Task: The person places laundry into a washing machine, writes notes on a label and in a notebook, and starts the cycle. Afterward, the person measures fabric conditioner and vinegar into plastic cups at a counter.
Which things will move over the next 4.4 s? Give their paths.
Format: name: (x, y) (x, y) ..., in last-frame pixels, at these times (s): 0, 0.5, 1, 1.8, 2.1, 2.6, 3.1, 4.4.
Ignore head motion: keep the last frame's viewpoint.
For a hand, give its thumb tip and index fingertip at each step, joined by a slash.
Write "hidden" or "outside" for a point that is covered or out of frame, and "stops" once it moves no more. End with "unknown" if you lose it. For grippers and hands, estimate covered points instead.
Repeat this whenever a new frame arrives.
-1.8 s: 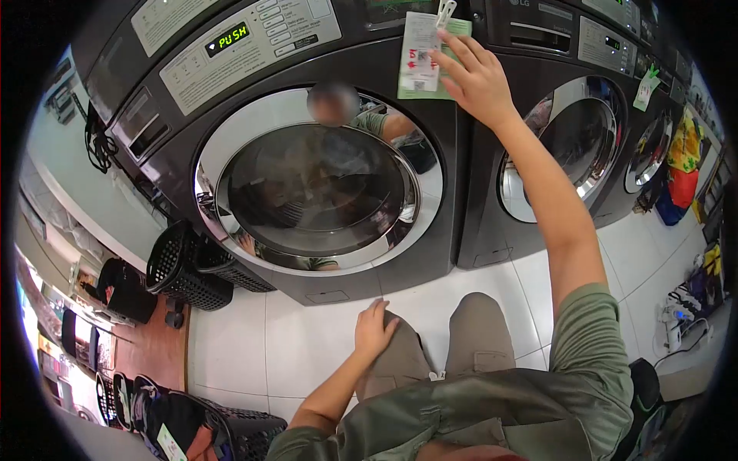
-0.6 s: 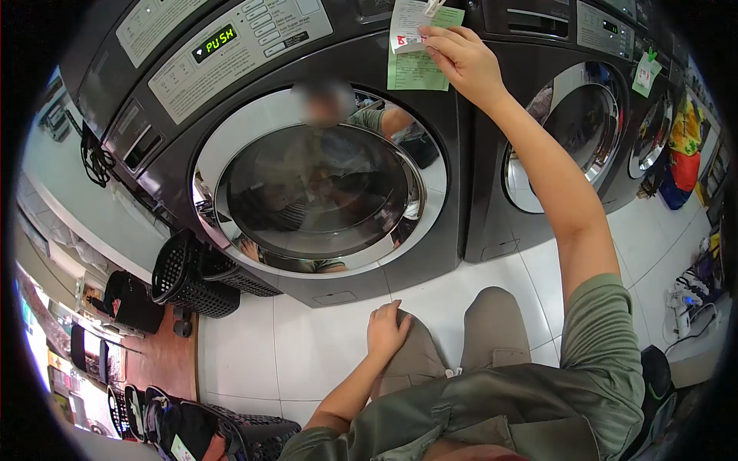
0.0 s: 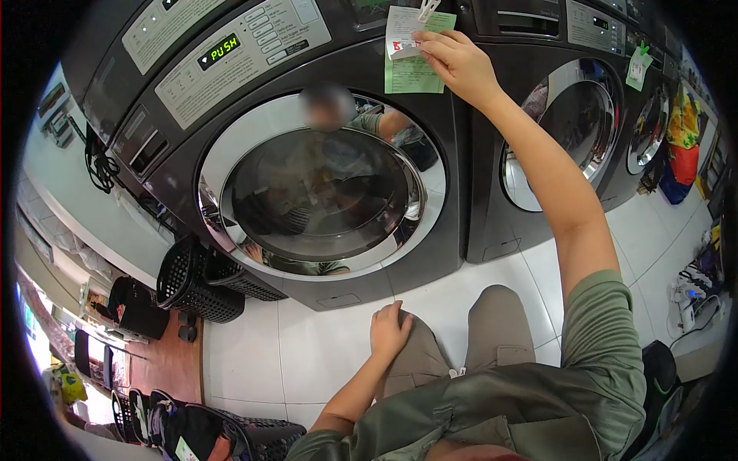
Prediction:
white paper receipt with red writing: (404, 33) (405, 34) (430, 54) (430, 54) (430, 54) (430, 54) hidden hidden
left hand: (410, 318)/(399, 304) (410, 317)/(400, 303) (408, 316)/(398, 302) (404, 317)/(395, 303) (407, 320)/(397, 306) (558, 257)/(561, 248) (510, 264)/(505, 272) (604, 222)/(592, 215)
right hand: (427, 54)/(422, 46) (429, 57)/(425, 49) (298, 37)/(279, 21) (286, 80)/(276, 60) (357, 185)/(337, 142) outside (493, 440)/(486, 438) (624, 305)/(619, 313)

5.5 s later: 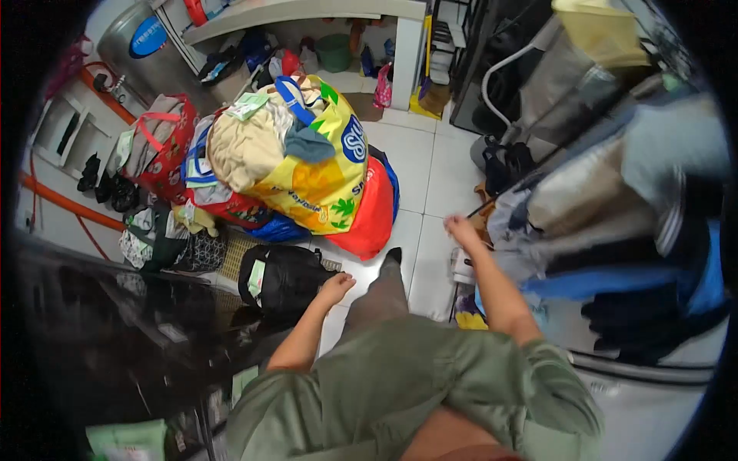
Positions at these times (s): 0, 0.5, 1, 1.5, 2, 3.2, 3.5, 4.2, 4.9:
pink Surf fabric conditioner pouch: (384, 88) (384, 88) (384, 88) (378, 87) (360, 30) outside outside outside outside
small white pouch cap: hidden hidden (381, 54) (384, 65) hidden outside outside outside hidden
left hand: (357, 280)/(352, 277) (397, 100)/(394, 98) (356, 74)/(353, 77) (344, 94)/(340, 97) (360, 20)/(360, 15) outside outside outside (416, 6)/(423, 4)
right hand: (442, 225)/(445, 226) (444, 110)/(445, 115) (386, 74)/(387, 75) (378, 87)/(379, 87) (375, 19)/(372, 18) outside outside outside outside

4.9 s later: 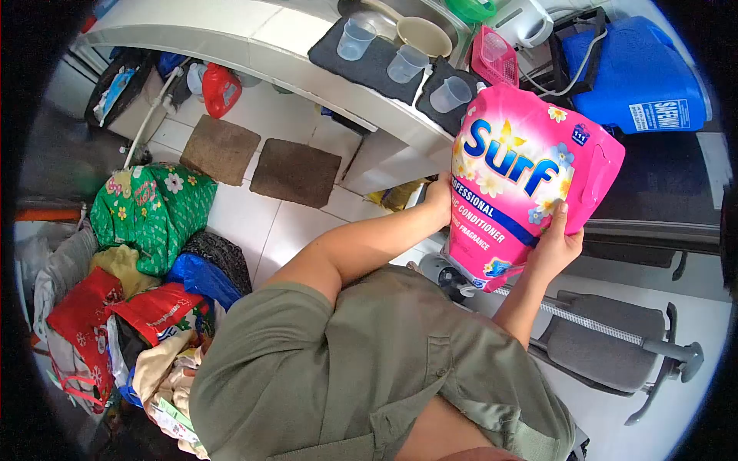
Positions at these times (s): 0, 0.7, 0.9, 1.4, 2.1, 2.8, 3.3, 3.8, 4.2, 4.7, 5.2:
pink Surf fabric conditioner pouch: (521, 179) (523, 186) (523, 186) (523, 185) (522, 184) (521, 186) (520, 186) (510, 172) (513, 166) (502, 163) (478, 165)
small white pouch cap: hidden hidden hidden hidden hidden hidden hidden hidden (438, 84) (472, 72) (446, 91)
left hand: (450, 169)/(467, 172) (455, 185)/(470, 187) (460, 186)/(475, 189) (458, 185)/(476, 186) (461, 184)/(475, 188) (455, 184)/(470, 186) (455, 183)/(473, 182) (445, 152)/(463, 156) (441, 83)/(439, 94) (487, 65)/(475, 70) (451, 86)/(446, 93)
right hand: (565, 202)/(560, 204) (565, 189)/(562, 195) (564, 187)/(562, 193) (564, 186)/(561, 192) (562, 187)/(559, 193) (560, 187)/(558, 192) (561, 186)/(559, 192) (550, 206)/(547, 204) (550, 209)/(547, 206) (553, 203)/(550, 202) (543, 191)/(540, 191)

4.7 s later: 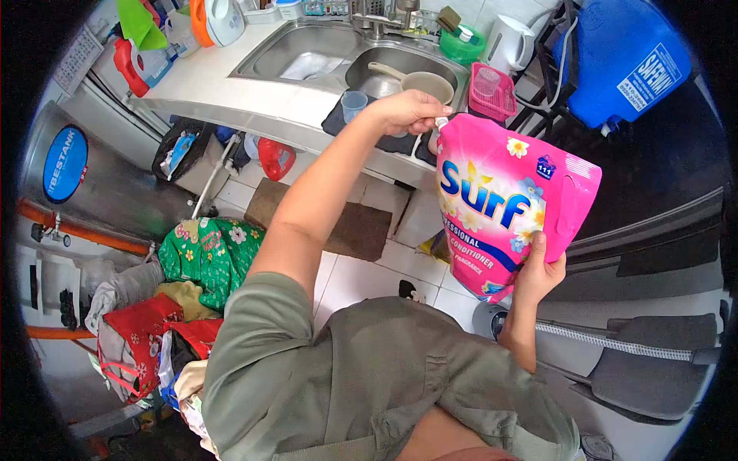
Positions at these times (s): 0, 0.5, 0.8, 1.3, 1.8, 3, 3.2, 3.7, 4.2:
pink Surf fabric conditioner pouch: (504, 202) (484, 208) (435, 236) (350, 245) (404, 205) (385, 197) stops
small white pouch cap: (442, 121) (413, 148) (372, 184) (335, 217) (411, 173) hidden hidden hidden hidden
white vinegar jug: hidden hidden hidden hidden (276, 140) (287, 138) (288, 138) (179, 140) (150, 127)
cream vinegar jug cap: hidden hidden hidden hidden hidden hidden (307, 122) (236, 144) hidden
left hand: (447, 111)/(440, 119) (418, 141)/(417, 149) (404, 191)/(402, 185) (364, 233)/(364, 226) (301, 297)/(296, 293) (213, 243)/(210, 242) (213, 233)/(209, 231) (229, 159)/(235, 149) (233, 157)/(244, 146)
right hand: (541, 234)/(540, 233) (533, 223)/(532, 224) (474, 238)/(475, 240) (373, 238)/(378, 234) (407, 209)/(412, 208) (303, 133)/(306, 130) (304, 141)/(305, 131) (261, 158)/(269, 159) (245, 170)/(256, 174)

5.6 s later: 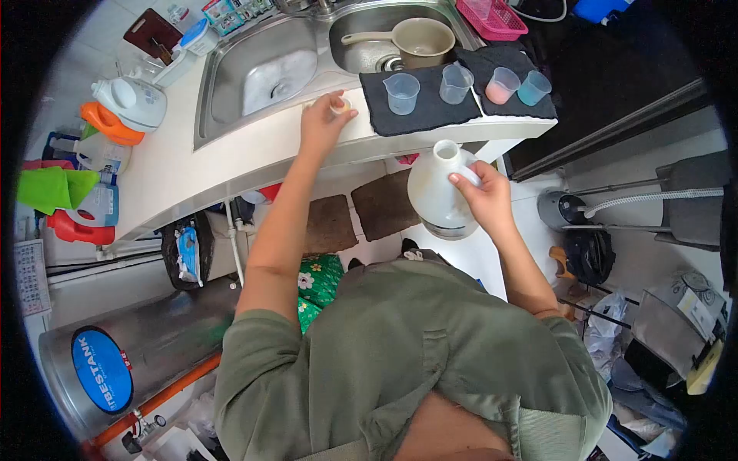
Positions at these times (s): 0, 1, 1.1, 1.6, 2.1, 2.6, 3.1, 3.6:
white vinegar jug: (444, 194) (410, 169) (395, 149) (360, 50) (330, 46) (338, 44) (325, 46) (325, 48)
clear plastic measuring cup: (402, 93) (338, 37) (292, 42) (183, 60) (207, 54) (219, 58) stops
left hand: (353, 111)/(341, 100) (297, 43)/(325, 0) (235, 55)/(264, 7) (134, 97)/(155, 53) (161, 90)/(181, 49) (171, 98)/(191, 55) (172, 97)/(193, 53) (174, 94)/(196, 48)
right hand: (452, 176)/(462, 178) (449, 118)/(443, 60) (378, 70)/(362, 15) (150, 16)/outside (136, 58)/(144, 46) (160, 51)/(165, 42) (164, 57)/(165, 49) (158, 53)/(162, 38)

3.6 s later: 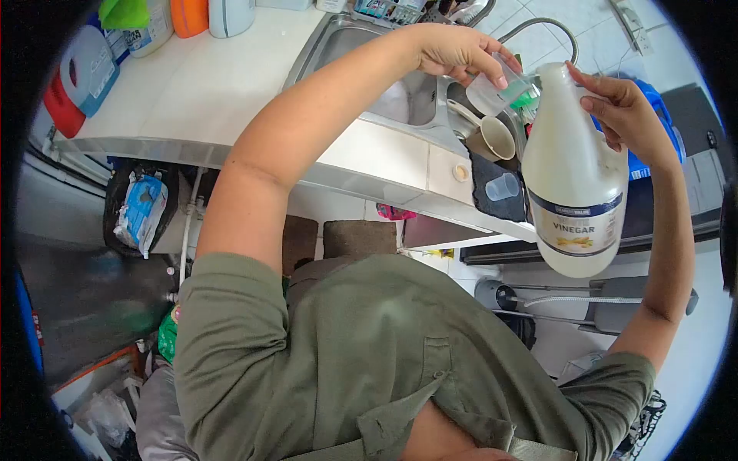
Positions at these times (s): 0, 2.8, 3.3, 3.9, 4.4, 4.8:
white vinegar jug: (574, 179) (452, 110) stops
clear plastic measuring cup: (497, 85) (462, 10) (459, 11) outside outside outside
left hand: (503, 90)/(518, 74) (489, 25)/(500, 8) (491, 29)/(503, 17) outside outside outside
right hand: (580, 99)/(566, 74) (486, 82)/(487, 72) (486, 83)/(488, 73) (484, 84)/(486, 101) stops

